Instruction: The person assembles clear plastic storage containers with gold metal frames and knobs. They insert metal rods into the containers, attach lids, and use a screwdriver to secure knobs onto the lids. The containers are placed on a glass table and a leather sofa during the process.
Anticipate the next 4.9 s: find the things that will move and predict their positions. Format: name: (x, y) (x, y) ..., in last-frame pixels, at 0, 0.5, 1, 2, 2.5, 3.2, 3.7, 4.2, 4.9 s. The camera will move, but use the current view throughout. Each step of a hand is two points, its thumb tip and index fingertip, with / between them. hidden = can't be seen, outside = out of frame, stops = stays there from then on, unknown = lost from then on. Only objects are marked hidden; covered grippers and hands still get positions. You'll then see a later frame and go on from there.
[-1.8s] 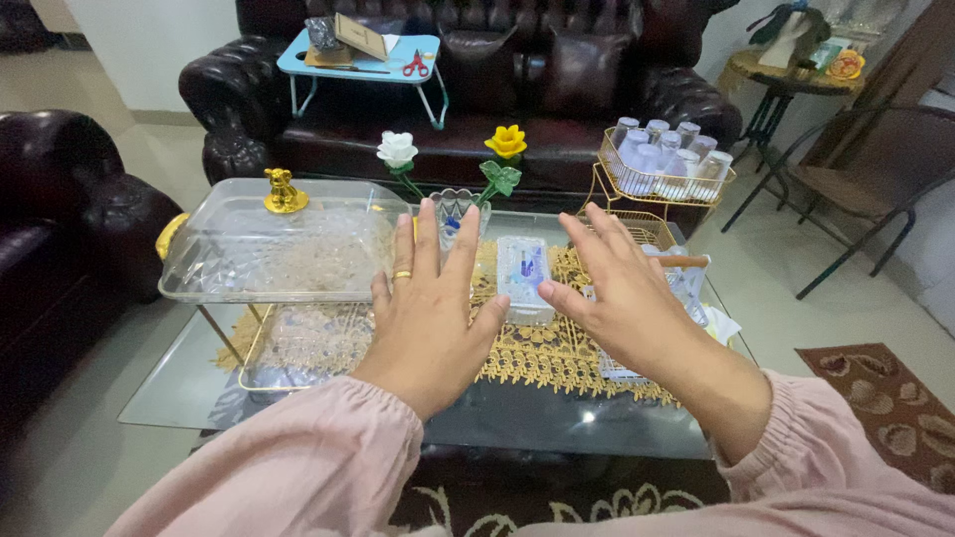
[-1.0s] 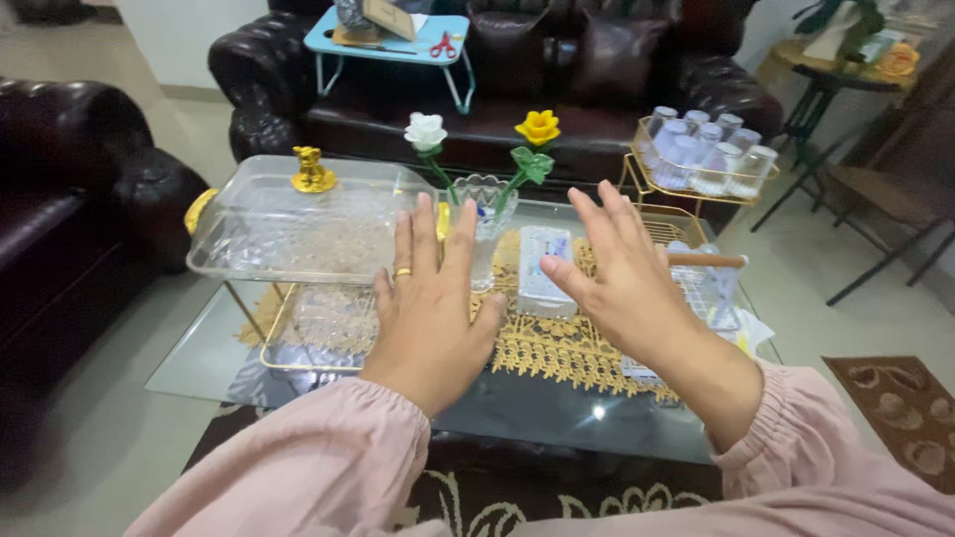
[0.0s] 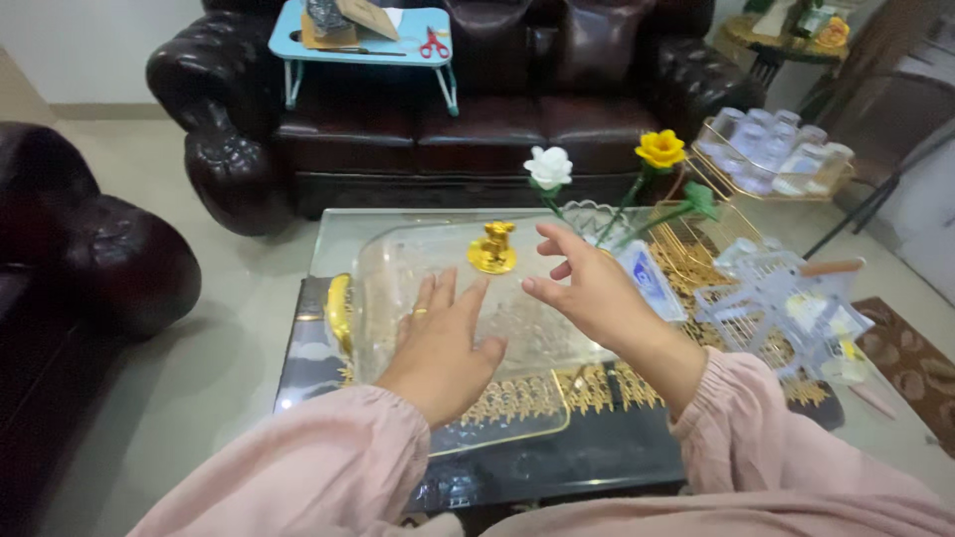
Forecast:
clear plastic domed lid: (489, 283) (479, 280) (473, 281) (507, 165) (440, 145) (387, 209) (403, 233) (402, 228) (423, 276)
gold bear-shaped knob: (494, 249) (494, 241) (506, 214) (498, 204) (497, 195) (497, 181) (503, 190) (526, 176) (598, 257)
left hand: (498, 343)/(480, 273) (423, 284)/(386, 229) (373, 243)/(340, 233) (499, 217)/(499, 188) (415, 157)/(489, 133) (354, 178)/(427, 120) (358, 150)/(427, 133) (369, 132)/(444, 120) (368, 190)/(424, 170)
right hand: (525, 288)/(540, 227) (493, 247)/(500, 226) (518, 219)/(523, 198) (532, 214)/(520, 210) (545, 189)/(541, 181) (528, 188)/(529, 191) (530, 199)/(536, 205) (588, 169)/(560, 181) (669, 243)/(599, 243)

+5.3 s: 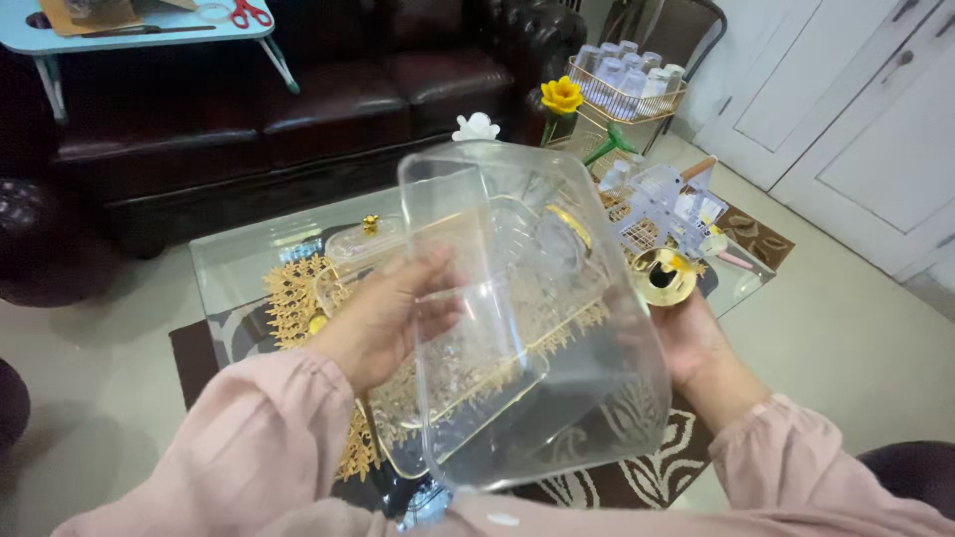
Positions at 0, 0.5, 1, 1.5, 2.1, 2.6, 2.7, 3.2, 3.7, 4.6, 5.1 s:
clear plastic domed lid: (530, 313) (597, 272) (732, 361) outside outside outside outside outside outside outside outside
gold bear-shaped knob: (664, 276) (728, 285) (924, 445) outside outside outside outside outside outside outside outside
left hand: (441, 247)/(450, 259) (448, 242)/(505, 248) (574, 322)/(600, 341) (735, 507)/(759, 520) outside outside outside outside outside outside outside
right hand: (671, 261)/(620, 269) (715, 266)/(681, 265) (912, 424)/(878, 439) outside outside outside outside outside outside outside outside

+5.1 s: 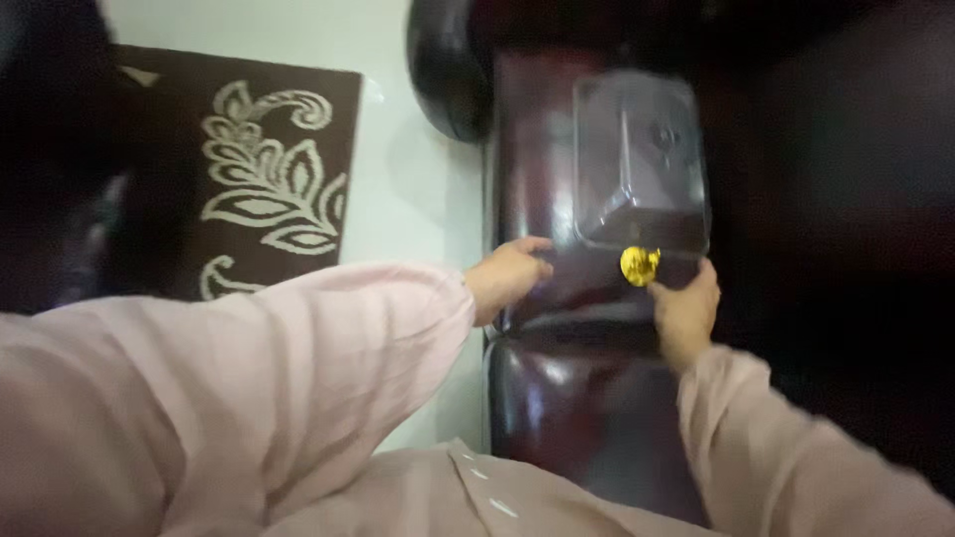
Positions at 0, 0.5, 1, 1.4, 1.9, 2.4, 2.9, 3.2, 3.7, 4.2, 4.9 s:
left hand: (550, 272)/(552, 246) (302, 269)/(321, 223) outside outside outside outside outside outside outside outside outside
right hand: (649, 287)/(699, 258) (350, 248)/(342, 198) outside outside outside outside outside outside outside outside outside

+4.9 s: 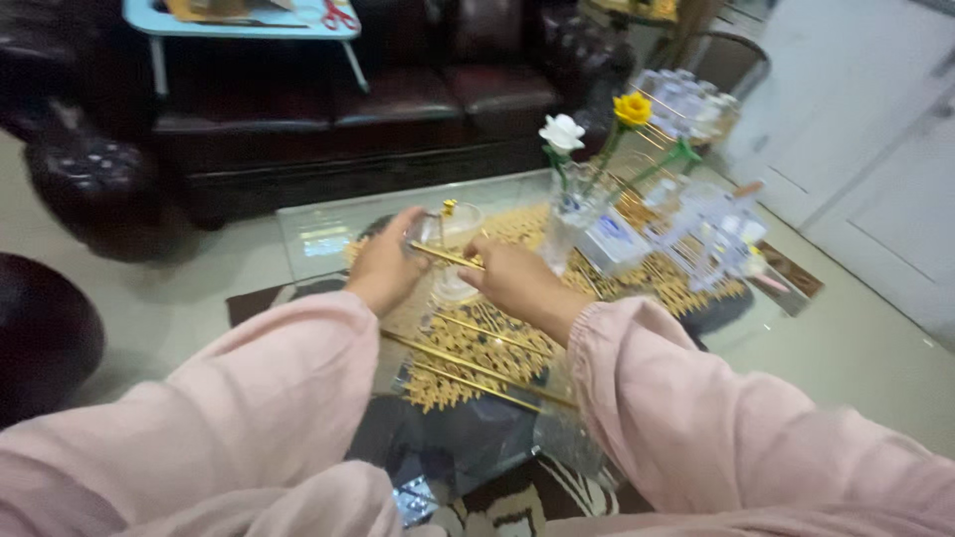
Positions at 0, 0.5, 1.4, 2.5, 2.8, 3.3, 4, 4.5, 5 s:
two-tier clear tray with gold frame: (477, 358) (489, 336) (528, 329) (532, 350) (536, 346) (556, 332) (566, 415) (559, 401) (566, 389)
left hand: (428, 262)/(418, 211) (432, 252)/(435, 205) (407, 280)/(399, 265) (395, 284)/(397, 274) (393, 270)/(385, 262) (401, 321)/(389, 281) (621, 299)/(605, 288) (611, 302)/(597, 235) (593, 281)/(580, 261)
right hand: (457, 272)/(468, 255) (456, 251)/(464, 262) (429, 278)/(431, 300) (682, 299)/(668, 294) (692, 314)/(674, 318) (701, 246)/(691, 252) (644, 275)/(639, 279) (641, 276)/(634, 283) (629, 253)/(631, 268)

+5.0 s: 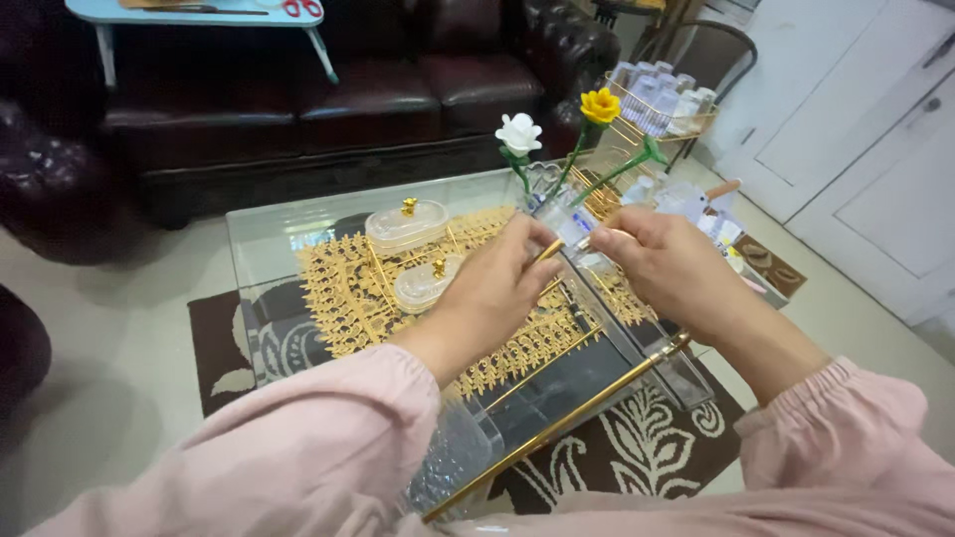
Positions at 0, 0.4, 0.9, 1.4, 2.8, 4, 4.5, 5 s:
two-tier clear tray with gold frame: (530, 373) (498, 338) (485, 346) (528, 362) (509, 349) (471, 349) (463, 335) (452, 337)
left hand: (556, 265)/(545, 246) (615, 370)/(602, 349) (614, 321)/(598, 330) (599, 276)/(595, 270) (579, 345)/(583, 326) (500, 273)/(496, 231) (510, 215)/(485, 223) (467, 221)/(441, 246)
right hand: (592, 236)/(596, 251) (583, 213)/(573, 214) (617, 249)/(619, 226) (631, 232)/(614, 226) (641, 391)/(636, 368) (515, 256)/(516, 267) (491, 277)/(488, 287) (473, 236)/(468, 253)

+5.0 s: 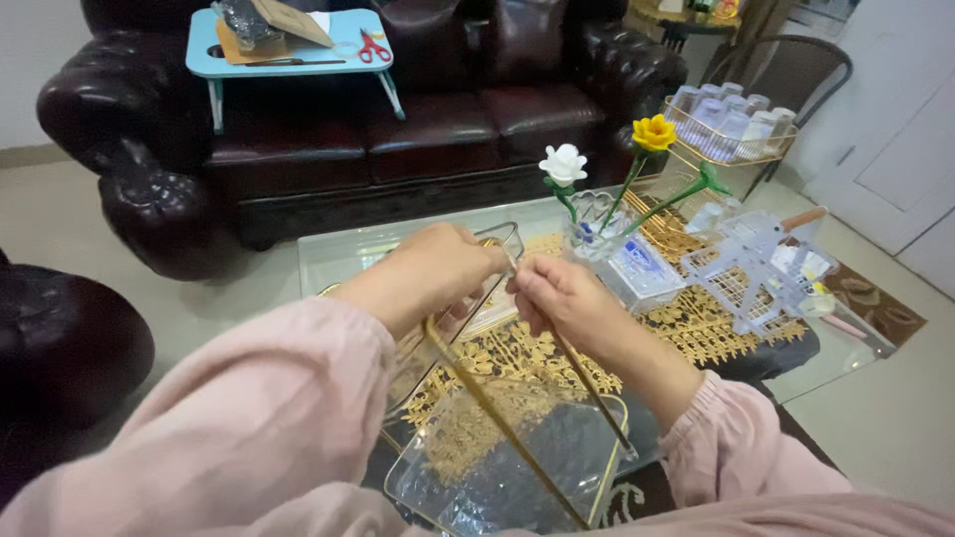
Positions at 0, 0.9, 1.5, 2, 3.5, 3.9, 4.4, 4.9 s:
two-tier clear tray with gold frame: (485, 380) (494, 386) (519, 423) (518, 406) (561, 397) (609, 529) (544, 464) (495, 463)
left hand: (506, 261)/(480, 284) (507, 268)/(472, 297) (582, 319)/(554, 332) (550, 320)/(514, 376) (245, 248)/(278, 336) outside (565, 346)/(580, 370) (541, 377)/(539, 383)
right hand: (514, 275)/(509, 291) (511, 308)/(514, 322) (519, 354)/(511, 361) (538, 369)/(536, 371) (777, 369)/(757, 394) outside (796, 534)/(814, 526) (550, 387)/(584, 290)

